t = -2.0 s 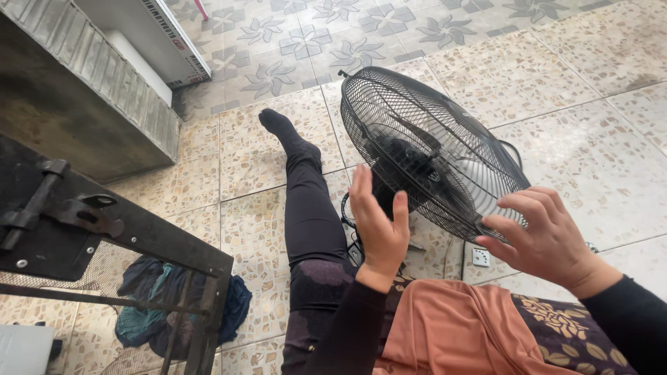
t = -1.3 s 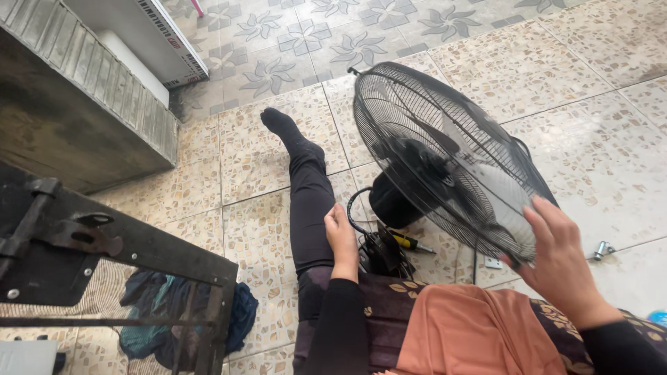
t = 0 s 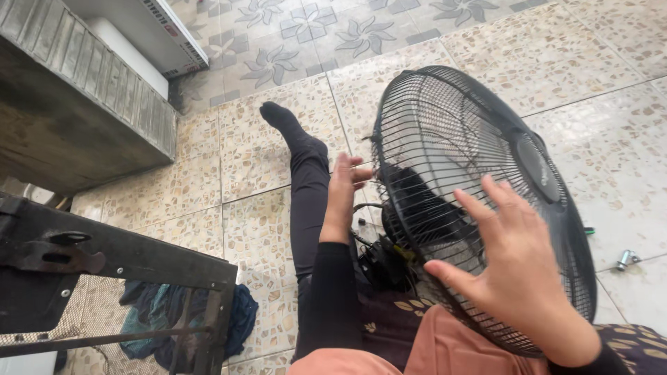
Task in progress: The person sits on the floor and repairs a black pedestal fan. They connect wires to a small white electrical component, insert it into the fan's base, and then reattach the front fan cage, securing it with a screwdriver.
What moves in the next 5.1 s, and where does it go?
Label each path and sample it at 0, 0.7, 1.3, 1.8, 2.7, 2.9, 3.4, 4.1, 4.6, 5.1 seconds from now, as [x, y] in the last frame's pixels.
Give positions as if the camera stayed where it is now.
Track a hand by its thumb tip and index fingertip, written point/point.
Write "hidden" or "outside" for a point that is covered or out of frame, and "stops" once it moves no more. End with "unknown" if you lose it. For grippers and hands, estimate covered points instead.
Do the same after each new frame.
black fan with wire cage: [474, 208] [458, 175] [461, 168] [540, 189] [510, 192] [521, 187] [562, 187] [615, 210] [637, 213] [617, 206]
left hand: [341, 159]/[359, 161] [370, 196]/[370, 205] [390, 235]/[398, 245] [391, 217]/[395, 217] [468, 242]/[461, 226] [478, 233]/[474, 223] [501, 257]/[500, 245] [568, 217]/[545, 186] [536, 197]/[531, 180] [519, 222]/[514, 196]
right hand: [430, 262]/[461, 187] [510, 271]/[570, 225] [560, 231]/[594, 163] [625, 249]/[642, 236] [524, 220]/[530, 209] [531, 224]/[534, 214] [561, 261]/[563, 261] [639, 228]/outside [647, 232]/outside [641, 241]/[657, 238]

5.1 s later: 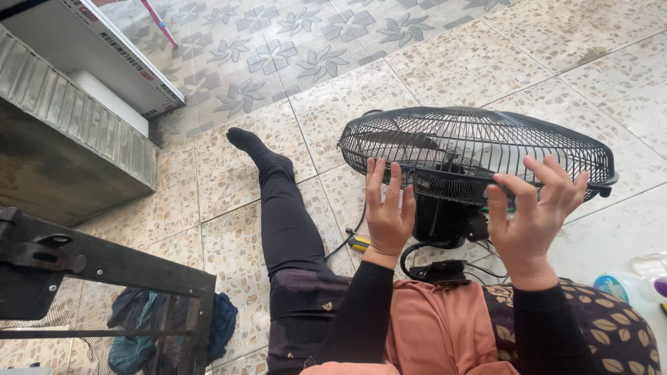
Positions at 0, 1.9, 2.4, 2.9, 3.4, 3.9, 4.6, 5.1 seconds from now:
black fan with wire cage: [467, 162] [452, 154] [480, 171] [454, 154] [469, 156] [489, 169] [493, 185] [503, 195]
left hand: [409, 186]/[397, 165] [354, 139]/[352, 126] [401, 150]/[392, 136] [401, 154]/[396, 140] [438, 175]/[434, 148] [483, 220]/[466, 153] [467, 217]/[461, 149] [486, 220]/[473, 162]

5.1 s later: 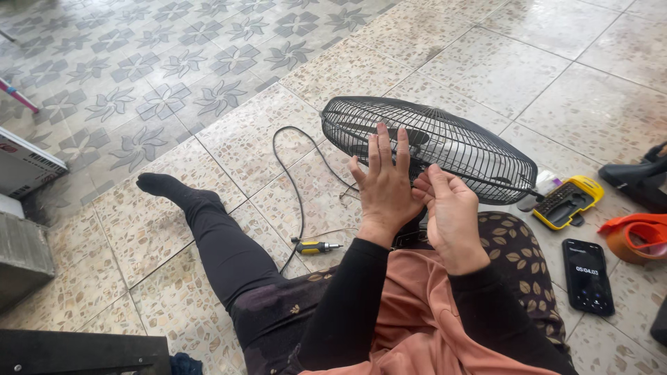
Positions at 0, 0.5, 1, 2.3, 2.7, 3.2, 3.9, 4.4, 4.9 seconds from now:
black fan with wire cage: [429, 152] [424, 156] [427, 160] [386, 138] [385, 136] [366, 138] [351, 141] stops
left hand: [424, 177]/[400, 131] [465, 186]/[429, 147] [450, 187]/[419, 147] [408, 159]/[395, 132] [405, 154]/[395, 144] [355, 177]/[337, 171] [377, 169]/[348, 140] [379, 163]/[348, 137] [384, 161]/[354, 133]
right hand: [440, 167]/[427, 171] [467, 167]/[469, 182] [463, 174]/[461, 183] [479, 108]/[480, 110] [473, 101]/[481, 105] [434, 92]/[444, 104] [417, 111]/[427, 121] [419, 127]/[430, 117] [400, 136]/[399, 159]

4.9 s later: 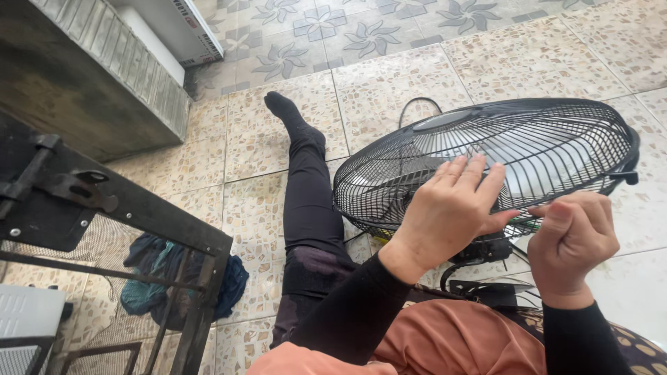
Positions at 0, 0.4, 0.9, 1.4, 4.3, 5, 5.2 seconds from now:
black fan with wire cage: [485, 172] [483, 179] [479, 184] [479, 181] [477, 170] [523, 167] [516, 168]
left hand: [514, 216]/[495, 163] [525, 210]/[503, 158] [525, 207]/[505, 156] [515, 182]/[494, 133] [450, 215]/[464, 212] [389, 188]/[390, 186] [403, 240]/[406, 231]
right hand: [558, 195]/[536, 216] [568, 199]/[543, 224] [558, 201]/[538, 229] [557, 208]/[540, 232] [562, 232]/[566, 221] [543, 223]/[554, 233] [545, 224]/[553, 233]

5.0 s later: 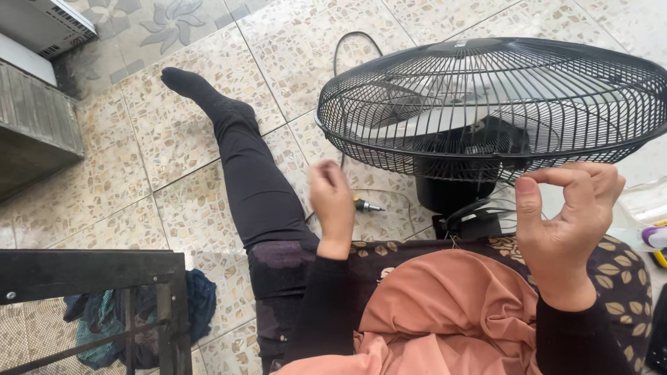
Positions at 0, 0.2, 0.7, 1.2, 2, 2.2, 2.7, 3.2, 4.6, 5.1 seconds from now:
black fan with wire cage: [485, 120] [478, 124] [501, 123] [515, 129] [518, 126] [523, 127] [521, 128] [514, 137] [502, 114] [476, 116]
yellow and black screwdriver: [364, 205] [347, 205] [415, 221] [506, 217] [500, 227] [499, 226] [512, 216] [520, 221] [534, 209] [534, 209]
left hand: [339, 169]/[339, 166] [368, 212]/[369, 201] [427, 226]/[430, 212] [500, 155]/[499, 110] [513, 150]/[512, 113] [537, 163]/[535, 119] [584, 137]/[552, 128] [582, 180]/[552, 124] [507, 189]/[461, 159] [434, 193]/[399, 175]
right hand: [518, 180]/[531, 188] [522, 183]/[532, 190] [478, 239]/[479, 215] [496, 221]/[490, 213] [511, 211]/[487, 205] [504, 208]/[485, 208] [523, 201]/[506, 206] [513, 231]/[513, 228] [533, 197]/[553, 167] [450, 194]/[475, 178]

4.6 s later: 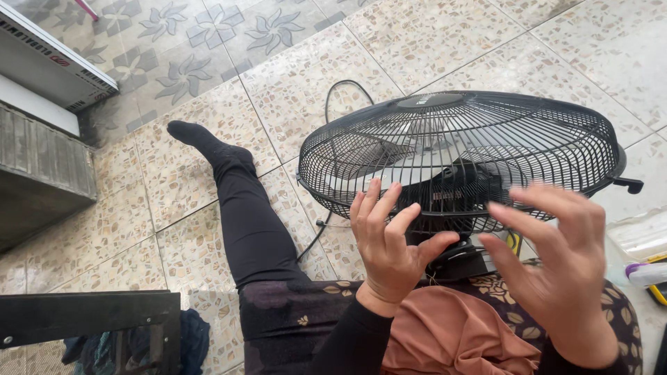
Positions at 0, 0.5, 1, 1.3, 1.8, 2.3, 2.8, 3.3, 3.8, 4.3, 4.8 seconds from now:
black fan with wire cage: [456, 162] [436, 163] [416, 168] [414, 167] [414, 167] [432, 169] [428, 175] [427, 175] [420, 182] stops
left hand: [454, 235]/[413, 207] [392, 238]/[363, 219] [383, 253]/[355, 226] [365, 241]/[353, 224] [380, 228]/[348, 218] [322, 232]/[308, 221] [326, 234]/[304, 206] [320, 236]/[302, 209] [422, 283]/[369, 216] [414, 284]/[358, 237] [374, 279]/[321, 273]
right hand: [477, 243]/[492, 216] [408, 238]/[429, 223] [405, 239]/[434, 230] [416, 245]/[440, 239] [416, 241]/[429, 231] [609, 179]/[590, 162] [617, 119]/[593, 120] [605, 104]/[589, 112] [592, 116]/[579, 125] [589, 123]/[586, 130] [592, 117]/[584, 129]

